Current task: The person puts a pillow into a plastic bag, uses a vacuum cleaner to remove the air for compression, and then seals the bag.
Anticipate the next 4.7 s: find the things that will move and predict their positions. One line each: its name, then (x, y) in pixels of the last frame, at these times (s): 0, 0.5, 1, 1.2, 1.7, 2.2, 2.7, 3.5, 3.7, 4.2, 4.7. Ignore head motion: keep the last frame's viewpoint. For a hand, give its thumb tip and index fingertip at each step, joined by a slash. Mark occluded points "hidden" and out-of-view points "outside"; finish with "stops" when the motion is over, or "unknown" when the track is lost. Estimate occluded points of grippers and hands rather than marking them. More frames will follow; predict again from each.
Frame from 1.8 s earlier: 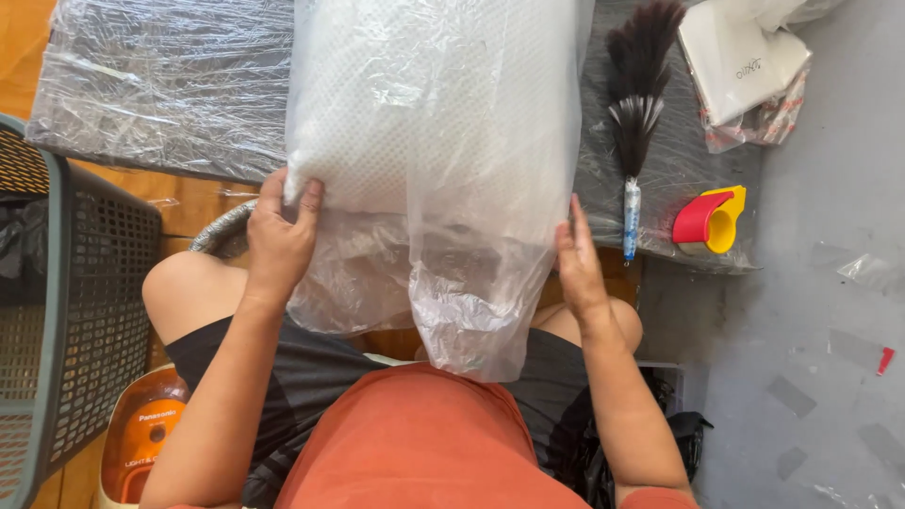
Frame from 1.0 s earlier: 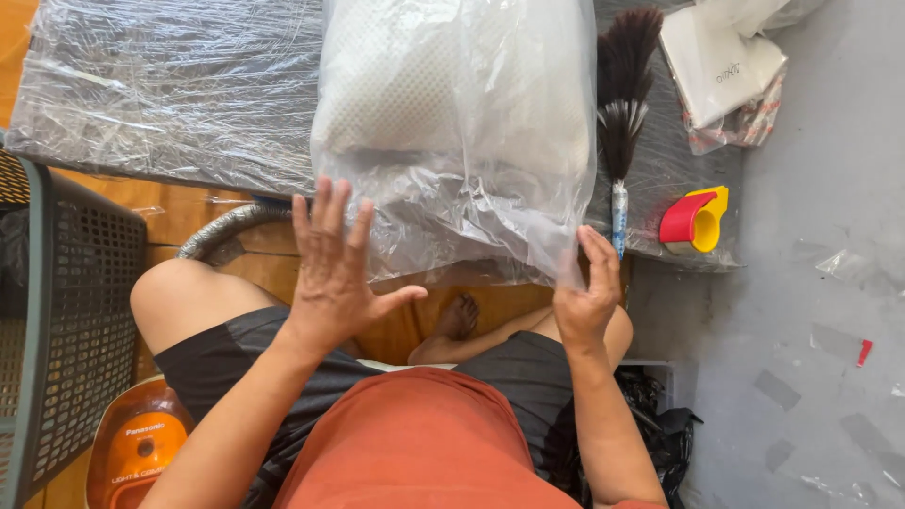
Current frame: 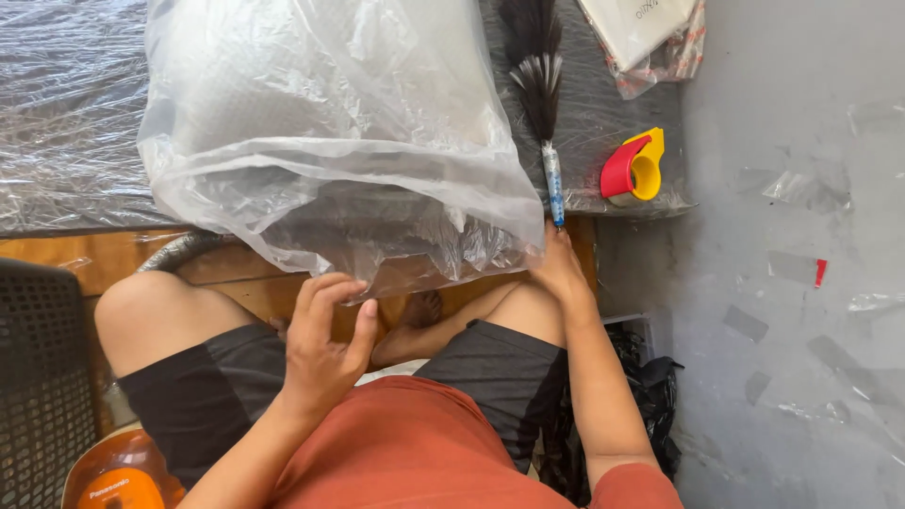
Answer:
white pillow in clear plastic bag: (332, 120) (333, 119) (330, 119) (336, 114) (333, 116) (331, 107) (338, 109) (331, 86) (330, 83) (328, 79) (330, 74)
grey vacuum hose with nozzle: (172, 253) (172, 253) (414, 268) (486, 273) (479, 269) (479, 296) (475, 300) (472, 294) (467, 287) (461, 281) (460, 283)
left hand: (370, 301)/(360, 283) (462, 211)/(427, 203) (444, 181)/(432, 187) (449, 159)/(438, 171) (422, 181)/(421, 180) (433, 185)/(423, 179) (439, 189)/(432, 182) (456, 222)/(448, 224) (447, 220)/(432, 222) (447, 196)/(442, 200) (437, 200)/(433, 200)
right hand: (524, 249)/(542, 228) (502, 255)/(528, 221) (498, 256)/(506, 239) (501, 277)/(504, 258) (501, 297)/(492, 249) (476, 239)/(477, 210) (491, 218)/(494, 191) (459, 198)/(456, 224) (474, 202)/(487, 201) (461, 191)/(484, 185) (459, 185)/(478, 192)

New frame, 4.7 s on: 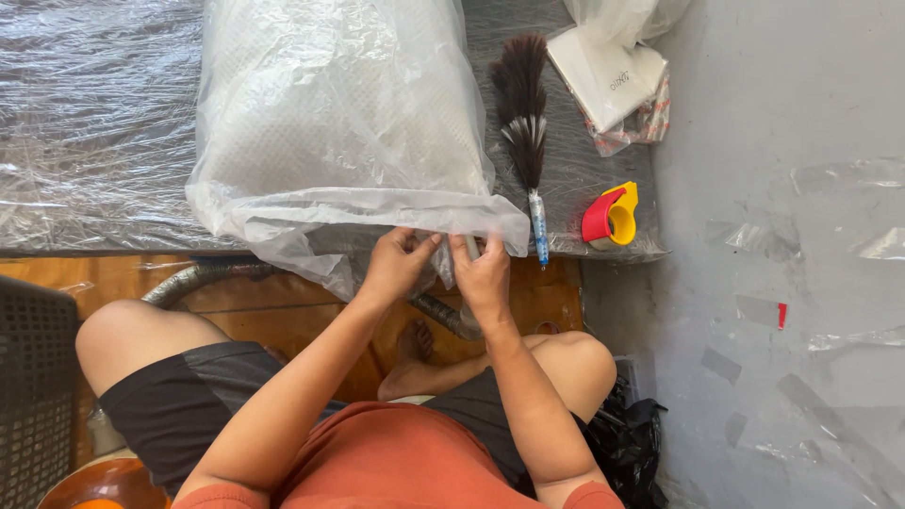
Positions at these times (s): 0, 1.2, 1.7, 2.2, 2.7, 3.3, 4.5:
white pillow in clear plastic bag: (346, 127) (345, 131) (339, 133) (340, 130) (337, 132) (341, 143) (337, 153)
grey vacuum hose with nozzle: (452, 318) (470, 300) (464, 309) (462, 309) (458, 314) (459, 320) (450, 321)
left hand: (435, 239)/(430, 239) (456, 229)/(435, 235) (450, 225)/(428, 200) (461, 217)/(435, 198) (436, 223)/(414, 207) (341, 229)/(327, 224) (415, 278)/(432, 227)
right hand: (455, 225)/(472, 232) (489, 233)/(504, 223) (506, 319)/(490, 316) (488, 193)/(470, 194) (431, 249)/(427, 236) (443, 246)/(440, 232) (420, 249)/(422, 232)

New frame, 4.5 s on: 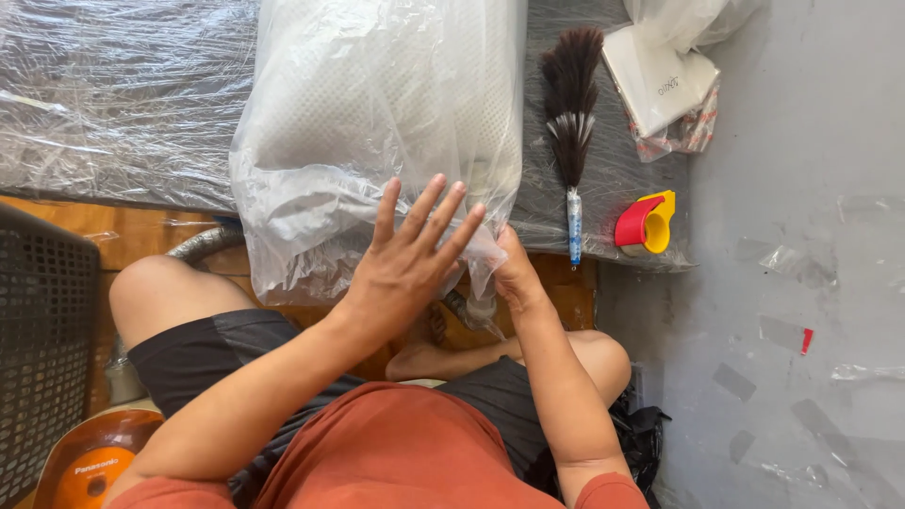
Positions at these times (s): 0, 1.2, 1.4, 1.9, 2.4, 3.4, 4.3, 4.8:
white pillow in clear plastic bag: (385, 124) (387, 114) (386, 113) (390, 89) (391, 94) (382, 108) (384, 106) (389, 90)
grey vacuum hose with nozzle: (478, 308) (460, 310) (460, 309) (467, 313) (467, 310) (455, 308) (447, 310) (438, 311)
left hand: (455, 261)/(484, 210) (344, 259)/(335, 241) (329, 236)/(319, 220) (331, 204)/(323, 188) (328, 221)/(316, 212) (382, 272)/(379, 247) (315, 230)/(313, 222) (379, 219)/(369, 225)
right hand: (456, 232)/(459, 216) (436, 225)/(446, 226) (436, 225)/(445, 224) (440, 235)/(448, 230) (444, 231)/(453, 228) (432, 226)/(442, 224) (419, 221)/(430, 219) (407, 216)/(421, 211)

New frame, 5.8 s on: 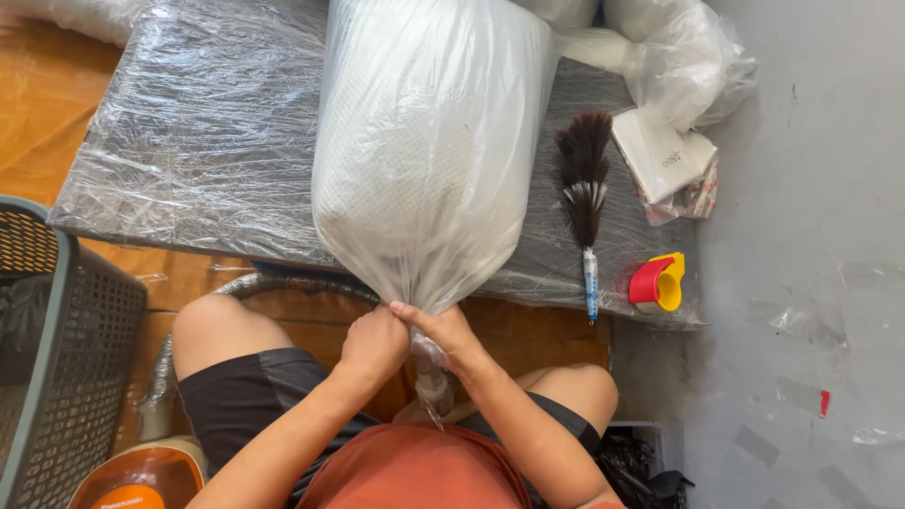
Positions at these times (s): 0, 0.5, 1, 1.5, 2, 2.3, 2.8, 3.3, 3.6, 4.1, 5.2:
white pillow in clear plastic bag: (427, 141) (428, 141) (427, 150) (425, 154) (443, 138) (427, 180) (411, 205) (427, 162) (413, 168) (430, 157) (432, 150)
left hand: (402, 322)/(394, 328) (399, 337)/(384, 314) (406, 348)/(384, 309) (412, 348)/(394, 313) (265, 397)/(254, 369) outside outside outside (120, 481)/(100, 500) (419, 192)/(369, 147) (438, 181)/(400, 131)
right hand: (375, 300)/(406, 274) (379, 295)/(401, 276) (374, 293)/(395, 274) (376, 299)/(375, 302) (425, 275)/(429, 291) (437, 267)/(446, 282) (424, 277)/(434, 285) (423, 276)/(433, 285) (414, 304)/(426, 310) (410, 312)/(417, 318) (400, 326)/(406, 328)

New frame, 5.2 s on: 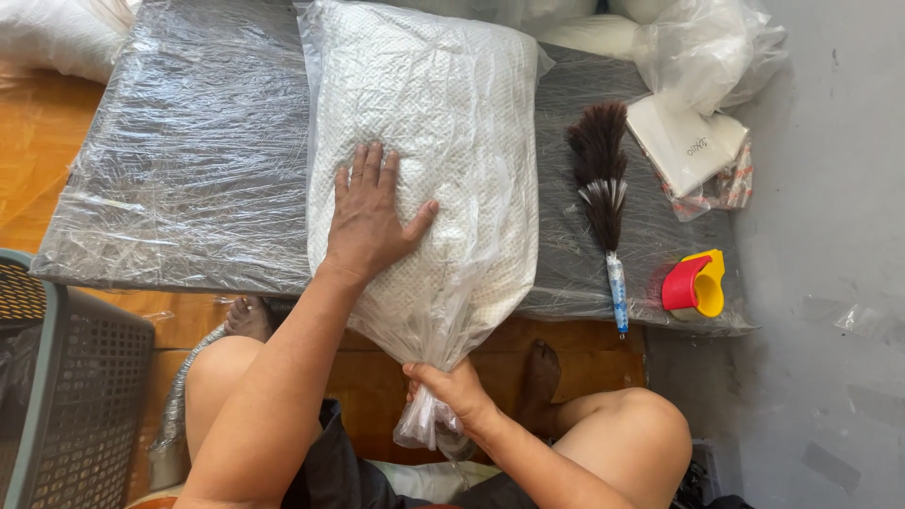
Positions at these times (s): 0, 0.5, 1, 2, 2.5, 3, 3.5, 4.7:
left hand: (435, 204)/(391, 152) (436, 206)/(396, 156) (436, 209)/(398, 159) (435, 213)/(400, 164) (436, 215)/(401, 168) (436, 216)/(403, 170) (436, 218)/(404, 172) (436, 221)/(407, 176)

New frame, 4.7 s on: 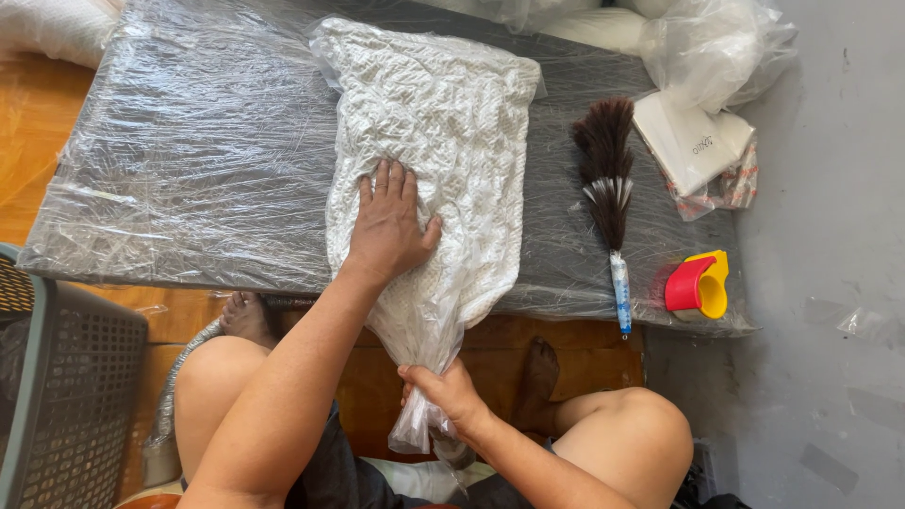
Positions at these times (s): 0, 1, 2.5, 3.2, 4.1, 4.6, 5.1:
white pillow in clear plastic bag: (431, 178) (431, 182) (433, 189) (435, 189) (429, 198) (419, 180) (450, 178)
grey vacuum hose with nozzle: (451, 448) (453, 445) (457, 440) (459, 442) (479, 382) (486, 385) (474, 369)
right hand: (403, 369)/(409, 378) (405, 369)/(409, 376) (405, 374)/(418, 384) (408, 376)/(417, 383) (404, 392)/(415, 371) (406, 390)/(412, 366) (413, 376)/(419, 347)

